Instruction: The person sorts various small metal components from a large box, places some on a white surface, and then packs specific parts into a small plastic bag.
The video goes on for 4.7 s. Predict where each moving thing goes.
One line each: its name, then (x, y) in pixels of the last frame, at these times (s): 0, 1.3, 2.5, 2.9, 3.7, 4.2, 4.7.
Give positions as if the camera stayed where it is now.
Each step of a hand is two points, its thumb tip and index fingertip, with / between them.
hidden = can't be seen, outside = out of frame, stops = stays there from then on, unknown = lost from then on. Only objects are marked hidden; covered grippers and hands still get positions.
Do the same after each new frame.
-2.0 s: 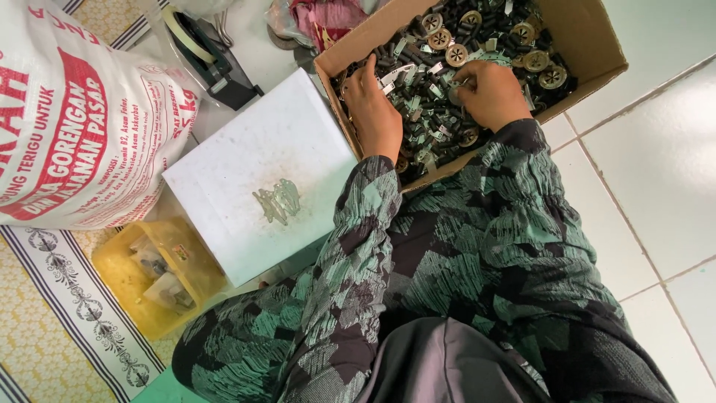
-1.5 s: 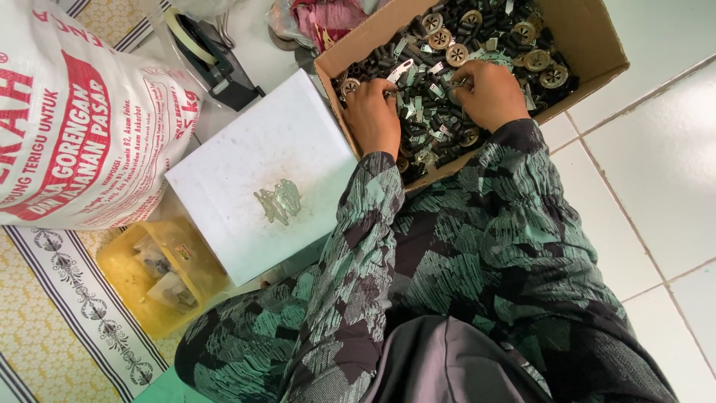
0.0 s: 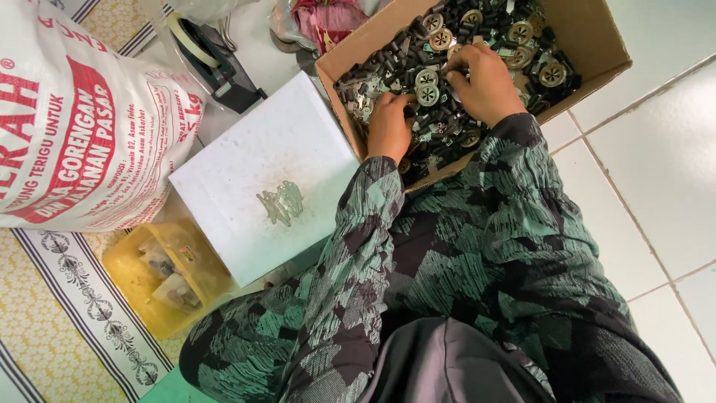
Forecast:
flat silver metal plate: hidden hidden (336, 180) (261, 222) (249, 214) hidden hidden
flat silver metal plate: hidden hidden (255, 196) (251, 225) hidden hidden hidden
left hand: (405, 120)/(415, 96) (385, 114)/(392, 98) (256, 199)/(237, 175) (245, 223)/(236, 208) (265, 224)/(237, 204) (230, 224)/(213, 205) (396, 117)/(396, 96)
right hand: (453, 73)/(449, 72) (444, 81)/(442, 81) (341, 177)/(335, 158) (265, 217)/(256, 207) (262, 212)/(255, 209) (341, 119)/(343, 115) (423, 84)/(425, 80)

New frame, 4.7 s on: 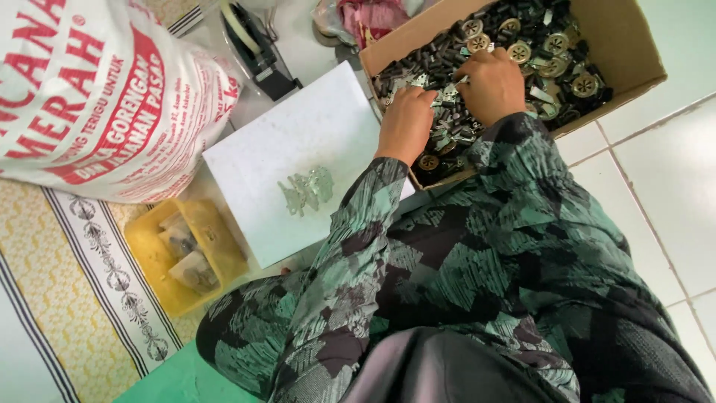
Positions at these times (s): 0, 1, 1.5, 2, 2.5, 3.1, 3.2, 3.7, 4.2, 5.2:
small stack of flat silver metal plates: hidden hidden (423, 77) (426, 76) (440, 70) (436, 74) (436, 74) (437, 72) (394, 107) (285, 204)
left hand: (431, 110)/(432, 90) (433, 85)/(436, 84) (431, 81)/(429, 71) (431, 81)/(428, 70) (438, 75)/(429, 64) (440, 77)/(427, 63) (439, 77)/(428, 64) (439, 77)/(431, 59) (388, 108)/(387, 93) (276, 195)/(273, 192)
right hand: (459, 81)/(461, 78) (472, 81)/(468, 83) (472, 105)/(446, 99) (462, 101)/(468, 95) (452, 82)/(458, 82) (447, 86)/(448, 83) (445, 86)/(447, 84) (445, 85)/(450, 89) (405, 121)/(413, 122) (297, 229)/(289, 215)

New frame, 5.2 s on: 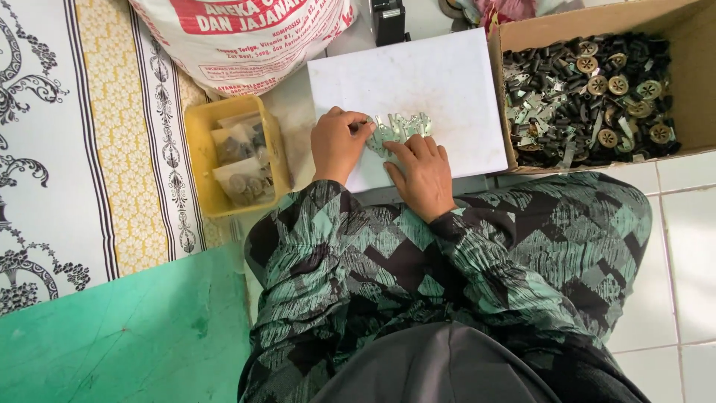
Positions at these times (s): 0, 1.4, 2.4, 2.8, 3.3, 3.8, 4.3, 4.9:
left hand: (372, 126)/(365, 123) (391, 153)/(364, 103) (516, 117)/(535, 111) (511, 118)/(521, 113) (543, 130)/(536, 119) (568, 82)/(557, 68) (567, 79)/(566, 68) (564, 84)/(566, 45)
right hand: (387, 163)/(388, 146) (430, 151)/(438, 126) (558, 114)/(539, 110) (557, 110)/(547, 106) (551, 123)/(551, 128) (586, 88)/(580, 93) (583, 85)/(575, 93) (584, 93)/(583, 98)

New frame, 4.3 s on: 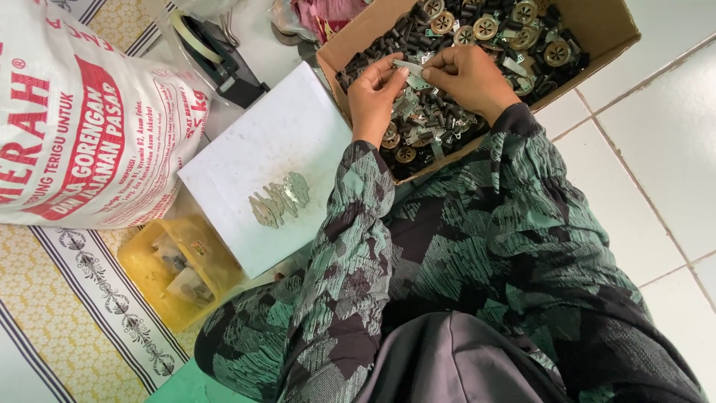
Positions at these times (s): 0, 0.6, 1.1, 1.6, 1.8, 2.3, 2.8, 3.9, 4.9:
pair of flat silver metal plates: (412, 73) (381, 101) (301, 172) (298, 179) (301, 181) (307, 180) stops
left hand: (405, 70)/(402, 57) (360, 118)/(340, 81) (278, 229)/(257, 208) (308, 212)/(293, 192) (308, 212)/(292, 192) (309, 215)/(294, 196) (248, 209)/(230, 190) (412, 110)/(405, 75) (410, 125)/(436, 102)
right hand: (422, 71)/(423, 78) (390, 111)/(397, 112) (304, 188)/(300, 168) (302, 193)/(300, 180) (309, 189)/(303, 181) (315, 193)/(308, 178) (320, 189)/(313, 173) (475, 48)/(478, 19) (482, 65)/(468, 67)

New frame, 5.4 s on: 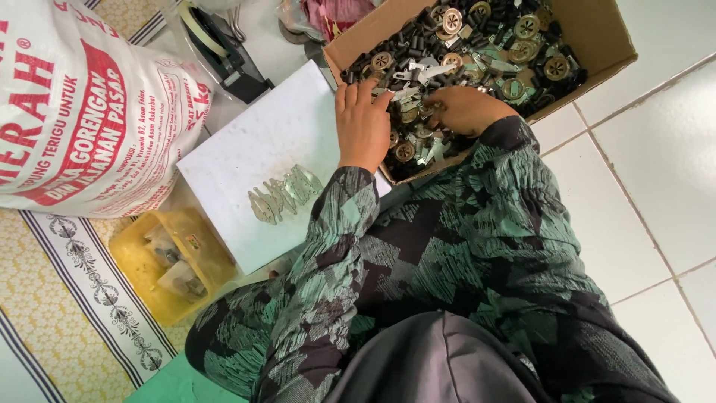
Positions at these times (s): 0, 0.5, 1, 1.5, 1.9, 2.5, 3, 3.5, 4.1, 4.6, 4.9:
flat silver metal plate: hidden hidden hidden (403, 100) (401, 99) (351, 194) (224, 226) (246, 219) (247, 218) hidden hidden
flat silver metal plate: hidden hidden hidden hidden (416, 84) (437, 85) (285, 206) (251, 217) (247, 213) hidden hidden
left hand: (384, 112)/(387, 98) (373, 112)/(386, 75) (387, 106)/(393, 85) (398, 98)/(393, 103) (394, 97)/(394, 103) (336, 202)/(338, 193) (230, 236)/(225, 229) (249, 222)/(242, 213) (251, 224)/(242, 215) (223, 250)/(224, 244) (170, 276)/(136, 269)
right hand: (439, 113)/(424, 107) (409, 115)/(385, 100) (442, 88)/(440, 91) (408, 108)/(404, 104) (419, 86)/(416, 85) (447, 83)/(446, 81) (287, 211)/(288, 201) (260, 223)/(254, 211) (259, 222)/(250, 218) (243, 230)/(248, 230) (215, 235)/(203, 234)

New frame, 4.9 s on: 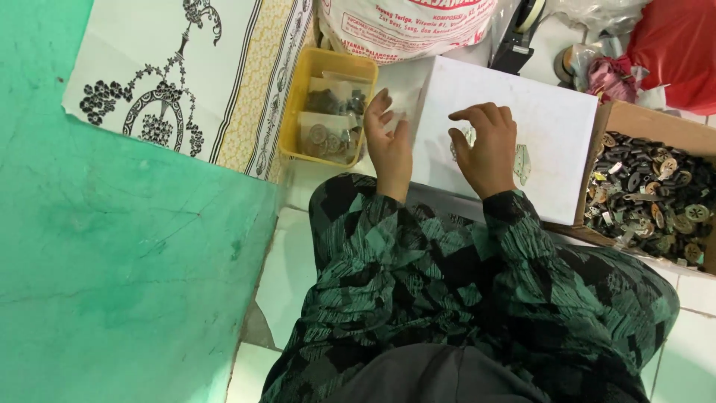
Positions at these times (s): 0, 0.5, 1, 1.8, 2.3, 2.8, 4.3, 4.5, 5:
small clear plastic bag: hidden (395, 118) (387, 119) (390, 98) (410, 84) (446, 181) (478, 230) (480, 229) (456, 210)
left hand: (404, 121)/(385, 91) (375, 120)/(371, 124) (374, 104)/(366, 120) (376, 103)/(371, 118) (369, 95)/(379, 106) (415, 154)/(440, 142) (428, 188)/(425, 167) (429, 179)/(427, 162) (465, 203)/(454, 197)
right hand: (453, 129)/(453, 120) (402, 117)/(399, 95) (389, 108)/(385, 84) (397, 78)/(402, 79) (448, 89)/(453, 93) (481, 243)/(488, 234) (545, 265)/(550, 252) (553, 259)/(551, 257) (486, 202)/(488, 206)

